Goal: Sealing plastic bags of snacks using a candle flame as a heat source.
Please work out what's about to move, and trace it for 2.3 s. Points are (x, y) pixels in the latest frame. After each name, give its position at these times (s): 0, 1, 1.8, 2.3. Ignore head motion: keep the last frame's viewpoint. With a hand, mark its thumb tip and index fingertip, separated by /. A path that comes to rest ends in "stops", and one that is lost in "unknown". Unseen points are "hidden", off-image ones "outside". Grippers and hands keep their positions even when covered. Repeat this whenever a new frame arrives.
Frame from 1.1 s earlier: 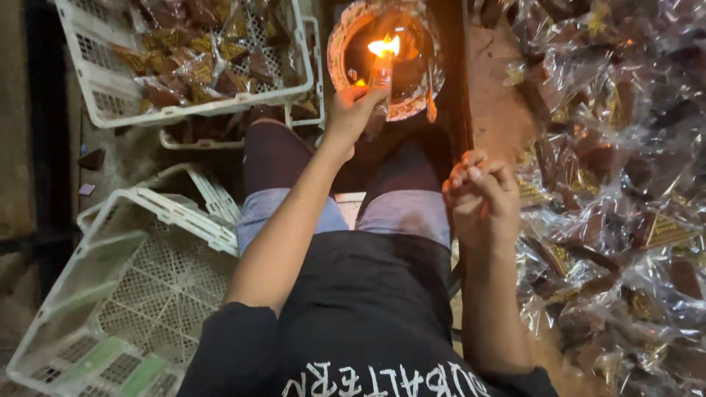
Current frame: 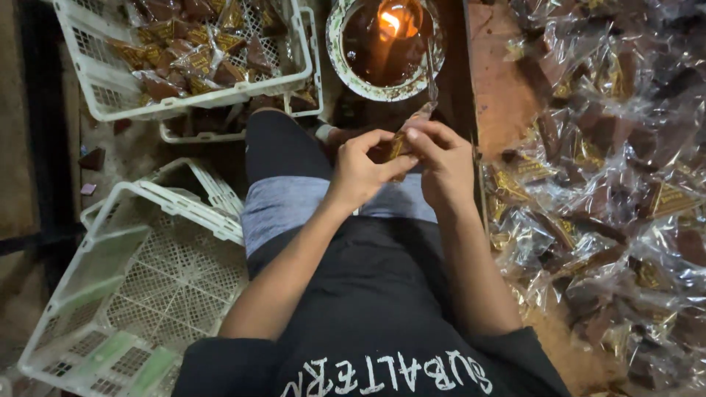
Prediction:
triangular brown snack in clear plastic bag: hidden (561, 65) (582, 55) (452, 155)
left hand: (417, 161)/(402, 140) (289, 116)/(230, 95) (365, 146)/(358, 127) (441, 163)/(422, 114)
right hand: (407, 132)/(411, 125) (552, 67)/(562, 56) (615, 47)/(601, 44) (462, 179)/(488, 133)

